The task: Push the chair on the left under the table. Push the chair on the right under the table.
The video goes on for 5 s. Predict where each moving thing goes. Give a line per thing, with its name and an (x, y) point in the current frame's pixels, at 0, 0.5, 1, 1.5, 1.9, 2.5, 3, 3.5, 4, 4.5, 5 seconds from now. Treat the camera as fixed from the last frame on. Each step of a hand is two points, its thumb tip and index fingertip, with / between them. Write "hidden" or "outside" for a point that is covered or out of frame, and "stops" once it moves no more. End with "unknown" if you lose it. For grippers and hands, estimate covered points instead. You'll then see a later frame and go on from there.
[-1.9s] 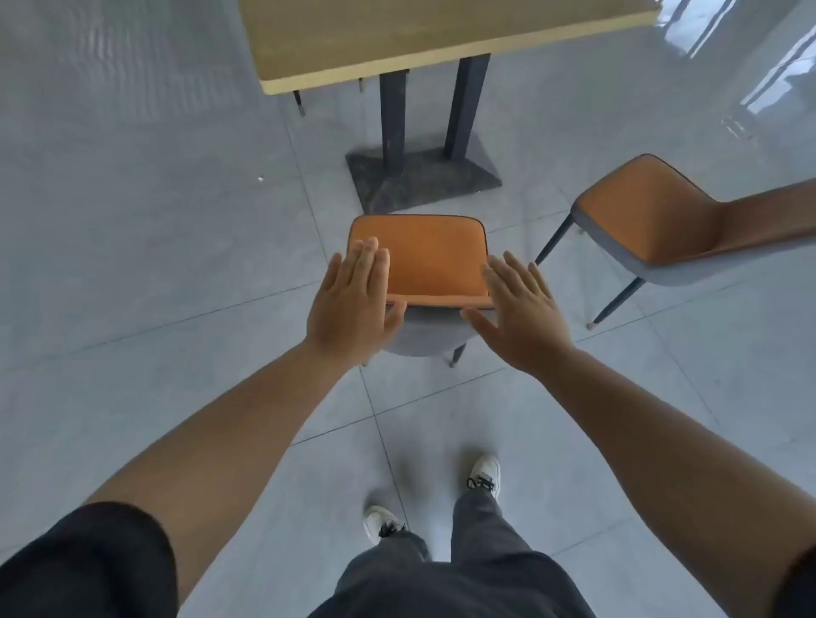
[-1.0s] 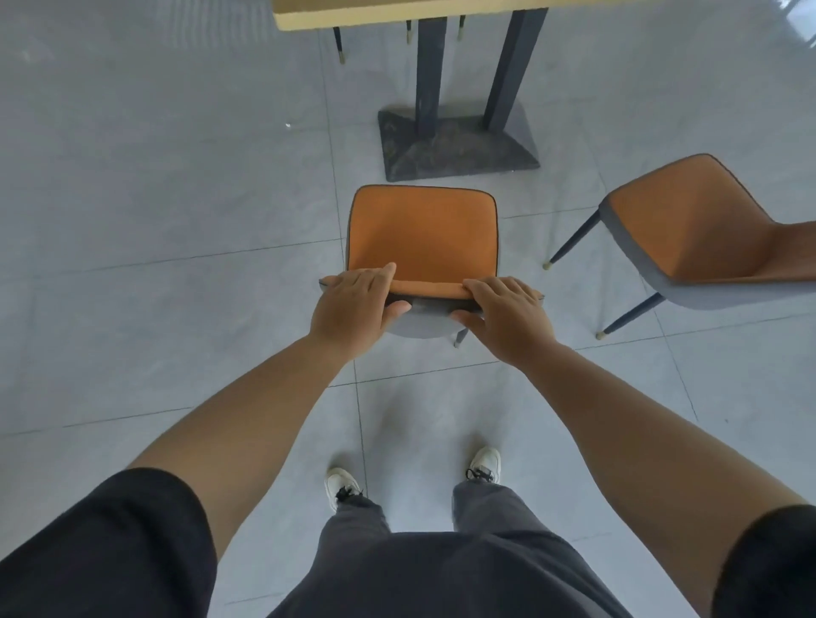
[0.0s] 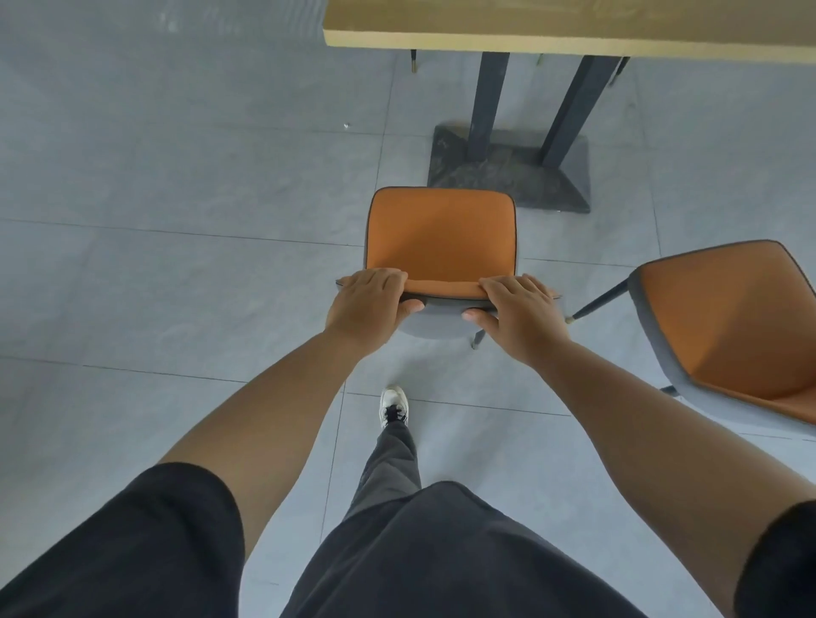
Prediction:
orange chair with grey back: (441, 259) (429, 192) (428, 161) (431, 156) (431, 159) (453, 178) stops
left hand: (415, 302)/(397, 285) (396, 197)/(382, 190) (397, 146)/(381, 145) (398, 131)/(382, 129) (399, 129)/(383, 122) (479, 152)/(477, 118) (711, 293)/(718, 247) outside outside outside outside
right hand: (470, 312)/(487, 289) (443, 208)/(462, 196) (439, 148)/(459, 149) (441, 140)/(458, 139) (438, 140)/(457, 127) (536, 165)/(567, 140) (776, 343)/outside outside outside outside outside

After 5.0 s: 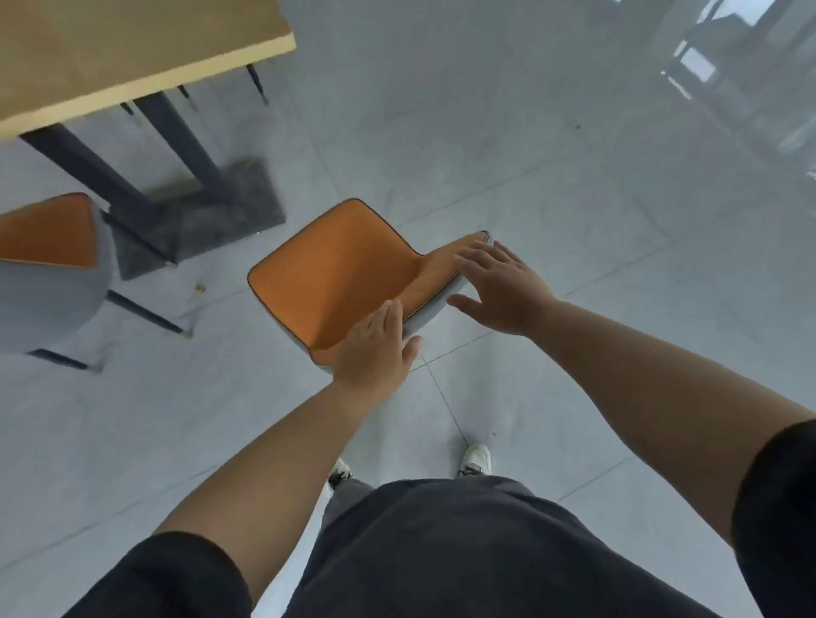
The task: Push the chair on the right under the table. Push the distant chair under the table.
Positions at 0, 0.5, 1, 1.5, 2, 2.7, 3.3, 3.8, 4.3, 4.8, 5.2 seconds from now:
orange chair with grey back: (370, 287) (360, 286) (327, 268) (284, 240) (265, 205) (264, 178) (262, 180) (299, 310) stops
left hand: (417, 337)/(393, 306) (409, 321)/(375, 327) (331, 299)/(303, 302) (233, 260)/(214, 262) (206, 198)/(189, 206) (213, 157)/(200, 164) (198, 141)/(183, 158) (319, 63)/(305, 50) (394, 16)/(381, 4) outside outside
right hand: (450, 297)/(457, 259) (435, 298)/(431, 271) (369, 278)/(374, 256) (273, 245)/(293, 230) (241, 185)/(267, 178) (244, 136)/(269, 135) (238, 127)/(258, 114) (369, 51)/(383, 33) (446, 1)/outside outside outside

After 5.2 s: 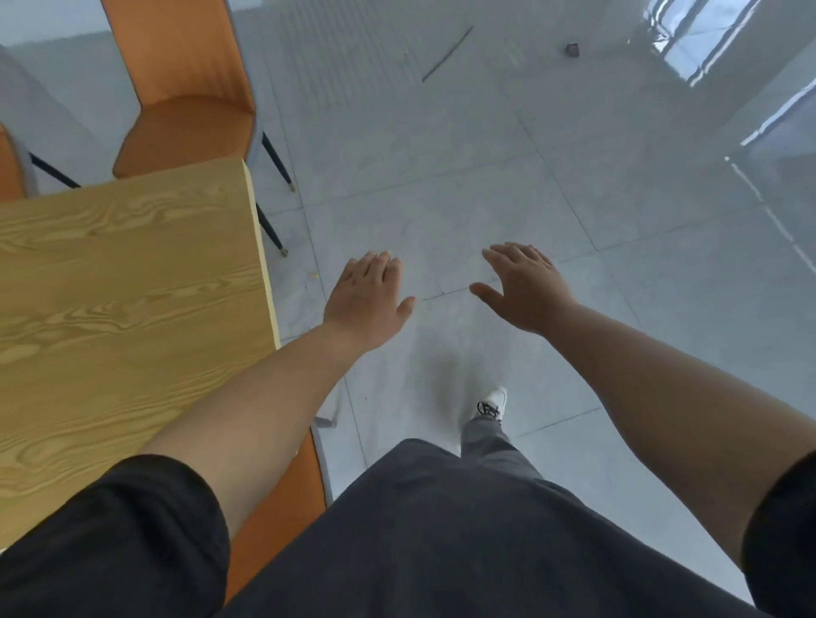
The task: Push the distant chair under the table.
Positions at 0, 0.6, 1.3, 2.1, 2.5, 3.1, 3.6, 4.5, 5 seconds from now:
orange chair with grey back: (191, 108) (191, 108) (191, 108) (191, 108) (191, 108) (191, 108) (194, 100) (192, 95) (169, 98)
left hand: (409, 298)/(390, 261) (396, 125)/(370, 105) (327, 18)/(309, 11) outside outside outside outside outside outside
right hand: (475, 285)/(489, 250) (441, 103)/(442, 83) outside outside outside outside outside outside outside

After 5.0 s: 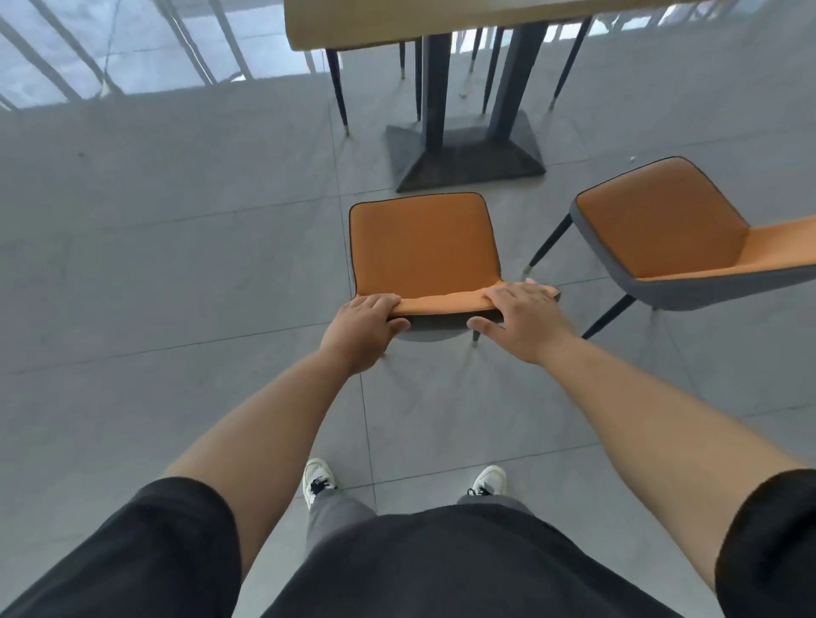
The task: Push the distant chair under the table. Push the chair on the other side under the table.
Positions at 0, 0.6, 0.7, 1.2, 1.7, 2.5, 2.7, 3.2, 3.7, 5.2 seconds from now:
orange chair with grey back: (428, 268) (428, 244) (425, 232) (413, 183) (406, 156) (403, 156) (403, 155) (412, 157) stops
left hand: (405, 317)/(396, 297) (415, 270)/(406, 257) (414, 250)/(405, 238) (392, 168)/(385, 163) (379, 123)/(372, 121) (376, 119)/(369, 122) (378, 121)/(370, 122) (425, 110)/(414, 85) (589, 149)/(588, 113) outside
right hand: (471, 318)/(489, 301) (482, 266)/(494, 253) (478, 244)/(490, 233) (446, 154)/(463, 160) (429, 106)/(446, 117) (426, 115)/(443, 118) (427, 116)/(443, 113) (473, 90)/(489, 76) (658, 157)/(681, 145) outside

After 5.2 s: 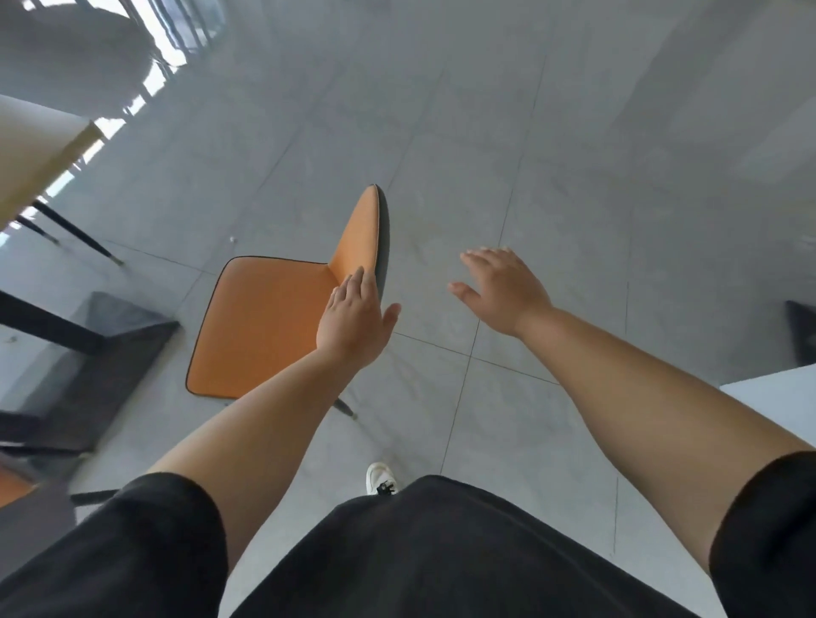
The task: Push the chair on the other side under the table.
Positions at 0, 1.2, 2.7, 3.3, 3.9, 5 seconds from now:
orange chair with grey back: (303, 312) (291, 325) (181, 294) (159, 273) (161, 279) (200, 296)
left hand: (395, 302)/(365, 269) (372, 278)/(356, 305) (145, 274)/(131, 285) (126, 228)/(118, 246) (123, 247)/(112, 258) (187, 274)/(191, 294)
right hand: (453, 282)/(466, 252) (378, 228)/(358, 230) (176, 222)/(190, 223) (146, 177)/(161, 184) (149, 194)/(164, 198) (221, 226)/(235, 225)

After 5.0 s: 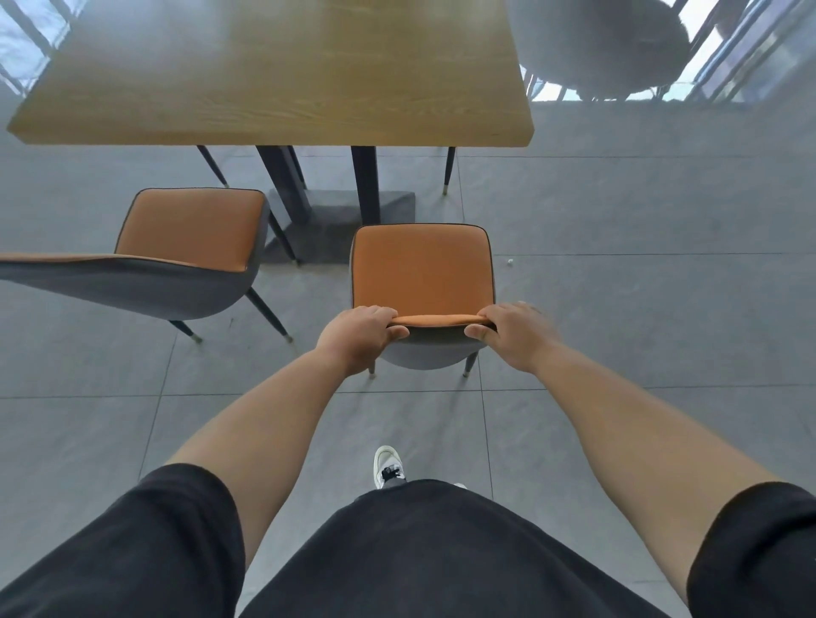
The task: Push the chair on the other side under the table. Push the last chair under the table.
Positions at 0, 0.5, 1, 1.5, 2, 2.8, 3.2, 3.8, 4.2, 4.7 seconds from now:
orange chair with grey back: (179, 255) (179, 255) (179, 255) (179, 255) (179, 255) (179, 255) (179, 255) (178, 255) (173, 253) (165, 290)
orange chair with grey back: (423, 296) (424, 308) (423, 311) (421, 318) (401, 305) stops
left hand: (404, 324)/(389, 333) (403, 346)/(390, 352) (400, 352)/(388, 357) (400, 365)/(387, 361) (299, 358)/(287, 333) outside outside outside/(4, 246) outside outside
right hand: (468, 326)/(482, 329) (468, 348)/(482, 351) (466, 354)/(481, 359) (464, 366)/(479, 365) (393, 354)/(414, 325) (71, 309)/(110, 281) (24, 260)/(61, 234) (7, 263)/(78, 258) (0, 269)/(57, 277) outside/(42, 339)

